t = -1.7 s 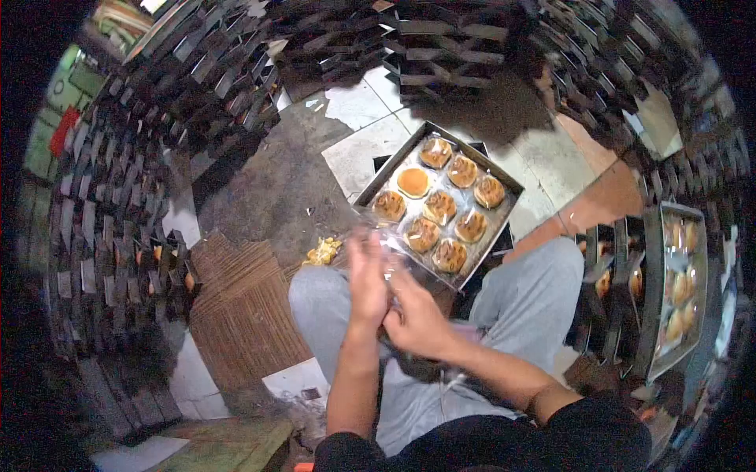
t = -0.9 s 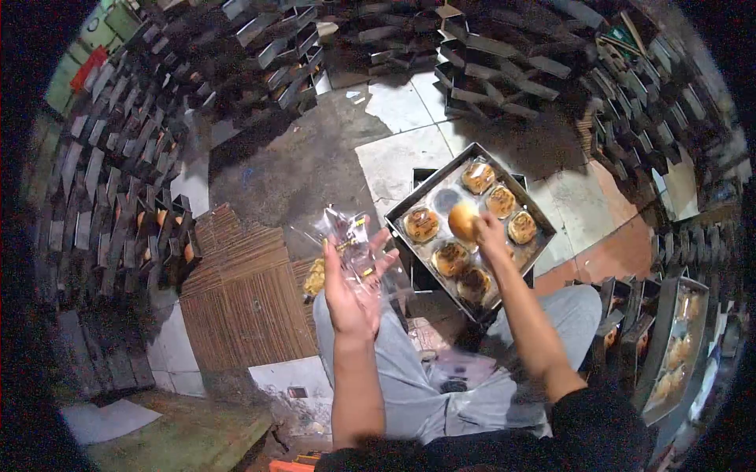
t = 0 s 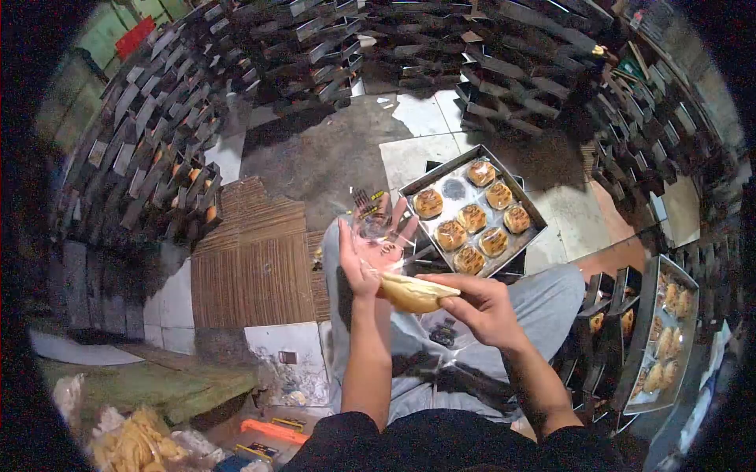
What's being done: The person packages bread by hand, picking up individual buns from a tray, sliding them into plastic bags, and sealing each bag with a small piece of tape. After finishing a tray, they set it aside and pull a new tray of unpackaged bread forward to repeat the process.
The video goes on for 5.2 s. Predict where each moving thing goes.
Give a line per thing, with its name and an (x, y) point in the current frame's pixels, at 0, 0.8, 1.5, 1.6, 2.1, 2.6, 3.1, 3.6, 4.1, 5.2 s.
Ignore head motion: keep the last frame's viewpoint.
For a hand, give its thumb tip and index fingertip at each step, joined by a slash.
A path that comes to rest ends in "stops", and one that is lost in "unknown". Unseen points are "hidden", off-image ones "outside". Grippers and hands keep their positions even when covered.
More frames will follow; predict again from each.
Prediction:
square metal tray of wrapped buns: (472, 217) (472, 217) (472, 217) (472, 217) (472, 217) (472, 217) (472, 217) (471, 216) (477, 193) (683, 337)
round golden bun: (412, 293) (417, 214) (407, 266) (400, 270) (377, 257) (367, 251) (420, 260) (462, 168) (472, 156) (701, 309)
clear printed plastic bag: (378, 224) (418, 212) (406, 266) (399, 270) (378, 257) (367, 251) (419, 260) (462, 168) (472, 156) (701, 309)
left hand: (339, 221)/(370, 199) (366, 238)/(404, 218) (366, 268)/(401, 267) (370, 278)/(378, 279) (349, 259)/(351, 261) (341, 263)/(331, 273) (412, 295)/(408, 273) (372, 255)/(358, 241) (381, 267)/(367, 251) (438, 313)/(435, 310)
right hand: (442, 304)/(428, 281) (420, 274)/(415, 234) (437, 277)/(434, 267) (427, 265)/(425, 256) (425, 250)/(419, 237) (405, 240)/(405, 251) (426, 254)/(419, 251) (488, 270)/(499, 273) (484, 266)/(484, 266) (640, 348)/(644, 363)

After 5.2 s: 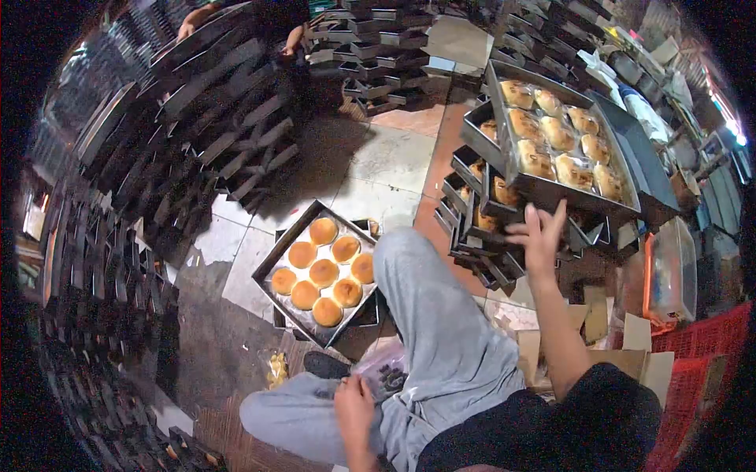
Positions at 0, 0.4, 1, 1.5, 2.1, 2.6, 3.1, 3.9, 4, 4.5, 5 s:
round golden bun: (302, 254) (302, 254) (302, 254) (302, 254) (302, 254) (304, 256) (335, 298) (276, 332) (278, 337) (285, 379) (308, 393)
clear printed plastic bag: hidden hidden (377, 374) (362, 364) (246, 352) (276, 353) (261, 335) (293, 317) (295, 322) (297, 367) (314, 380)
left hand: (363, 381)/(360, 379) (379, 385)/(374, 380) (384, 391)/(370, 385) (367, 389)/(361, 372) (213, 342)/(219, 334) (219, 337)/(227, 324) (219, 354)/(226, 334) (263, 359)/(265, 338) (261, 359)/(266, 337) (257, 418)/(263, 387) (263, 418)/(257, 418)
right hand: (532, 207)/(554, 200) (526, 184)/(552, 174) (384, 391)/(374, 382) (394, 404)/(371, 385) (276, 332)/(262, 319) (289, 257)/(292, 251) (335, 276)/(320, 285) (291, 370)/(268, 359) (294, 374)/(280, 365) (301, 388)/(291, 385) (268, 395)/(268, 390)

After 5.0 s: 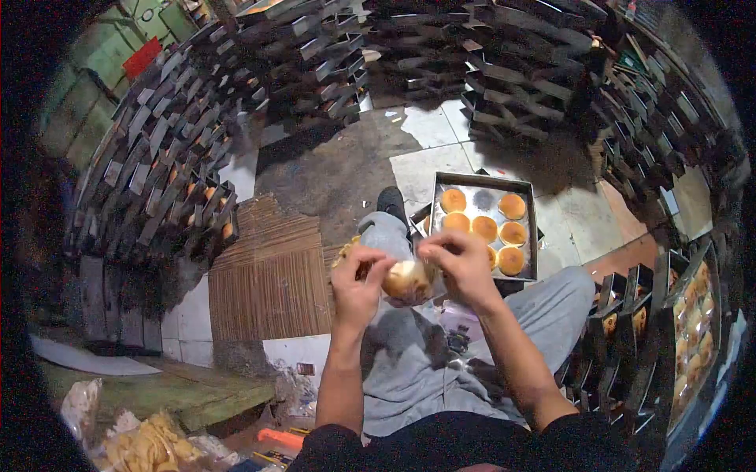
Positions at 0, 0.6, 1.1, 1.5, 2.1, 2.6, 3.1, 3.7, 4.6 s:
round golden bun: (406, 282) (401, 259) (386, 284) (419, 257) (483, 201) stops
clear printed plastic bag: (406, 280) (403, 260) (386, 285) (418, 259) (483, 201) stops
clear printed plastic bag: hidden hidden hidden hidden hidden (461, 311) (457, 317) (491, 260) (405, 197)
left hand: (388, 257)/(383, 252) (364, 253)/(359, 259) (363, 291)/(359, 296) (416, 241)/(393, 218) (404, 295)/(387, 268) (457, 299)/(452, 270) (456, 313)/(458, 295) (492, 288)/(501, 253) (393, 194)/(405, 191)
right hand: (421, 249)/(421, 246) (429, 240)/(430, 242) (413, 273)/(409, 282) (451, 236)/(446, 225) (479, 249)/(485, 251) (455, 337)/(456, 328) (466, 326)/(467, 318) (473, 307)/(479, 266) (509, 195)/(518, 198)

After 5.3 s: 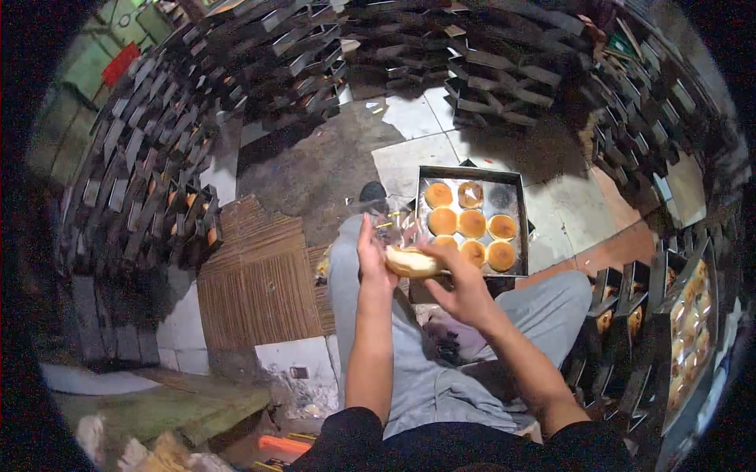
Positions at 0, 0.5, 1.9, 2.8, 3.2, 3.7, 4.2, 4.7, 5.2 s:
round golden bun: (412, 262) (413, 250) (372, 288) (372, 272) (366, 274) (385, 265) (502, 205) (505, 190) (505, 190)
clear printed plastic bag: (392, 227) (418, 249) (374, 285) (375, 271) (367, 273) (385, 265) (502, 205) (505, 190) (505, 190)
left hand: (365, 217)/(393, 215) (377, 246)/(399, 234) (348, 299)/(339, 284) (335, 280)/(330, 286) (338, 294)/(330, 303) (379, 265)/(350, 241) (416, 234)/(410, 223) (437, 277)/(433, 268) (439, 326)/(436, 319)
right hand: (430, 287)/(425, 251) (419, 289)/(408, 263) (398, 286)/(395, 281) (403, 263)/(404, 264) (399, 267)/(399, 275) (424, 259)/(417, 243) (516, 207)/(510, 213) (447, 338)/(452, 335) (447, 343)/(446, 330)

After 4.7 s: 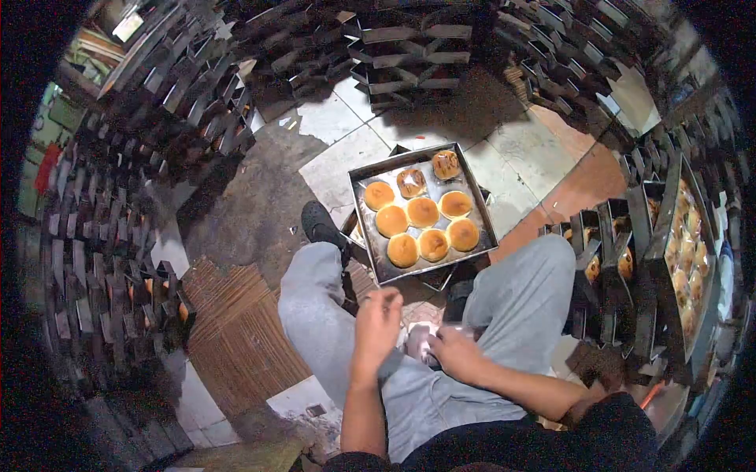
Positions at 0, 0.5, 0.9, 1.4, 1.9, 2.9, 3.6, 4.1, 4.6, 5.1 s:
round golden bun: (378, 195) (378, 195) (378, 195) (378, 195) (377, 198) (344, 305) (326, 300) (334, 345) (336, 332) (331, 329)
clear printed plastic bag: (421, 340) (417, 342) (411, 319) (347, 258) (289, 264) (332, 258) (330, 292) (337, 335) (338, 327) (332, 328)
left hand: (398, 301)/(391, 291) (419, 348)/(414, 340) (418, 328)/(422, 313) (335, 253)/(335, 243) (263, 251)/(274, 237) (298, 277)/(316, 256) (291, 325)/(316, 295) (309, 362)/(301, 356) (293, 343)/(293, 350) (305, 350)/(287, 334)
right hand: (433, 350)/(438, 344) (434, 360)/(428, 348) (443, 347)/(436, 326) (362, 315)/(354, 270) (364, 188)/(370, 184) (374, 331)/(362, 306) (378, 345)/(376, 339) (355, 355)/(346, 351) (343, 300)/(346, 301) (356, 311)/(346, 301)

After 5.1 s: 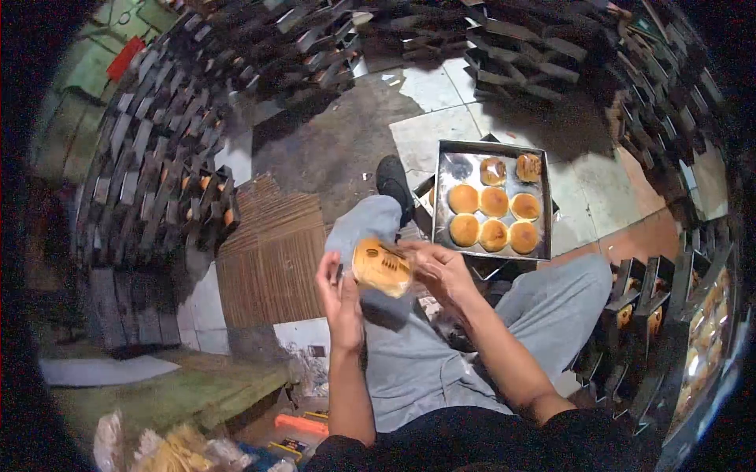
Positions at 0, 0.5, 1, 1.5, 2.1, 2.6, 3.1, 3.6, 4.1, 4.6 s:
round golden bun: (382, 268) (447, 214) (462, 161) stops
clear printed plastic bag: (382, 268) (447, 215) (462, 161) stops
round golden bun: (523, 236) (523, 236) (523, 236) (523, 236) (523, 236) (523, 236) (519, 240) (543, 235) (419, 254) (431, 217)
clear printed plastic bag: hidden hidden hidden (456, 321) (482, 285) (383, 190) (378, 172) (407, 188) (397, 205) (429, 213)
left hand: (356, 273)/(343, 254) (427, 222)/(411, 208) (444, 245)/(435, 224) (452, 322)/(451, 315) (476, 303)/(499, 279) (361, 174)/(373, 171) (359, 167)/(379, 160) (379, 182)/(401, 175) (369, 208)/(401, 194) (408, 221)/(430, 208)
right hand: (416, 256)/(408, 245) (463, 202)/(460, 195) (478, 262)/(484, 260) (463, 335)/(461, 319) (472, 317)/(478, 278) (473, 232)/(477, 225) (527, 225)/(528, 230) (570, 245)/(556, 231) (439, 288)/(433, 259) (435, 265)/(433, 241)

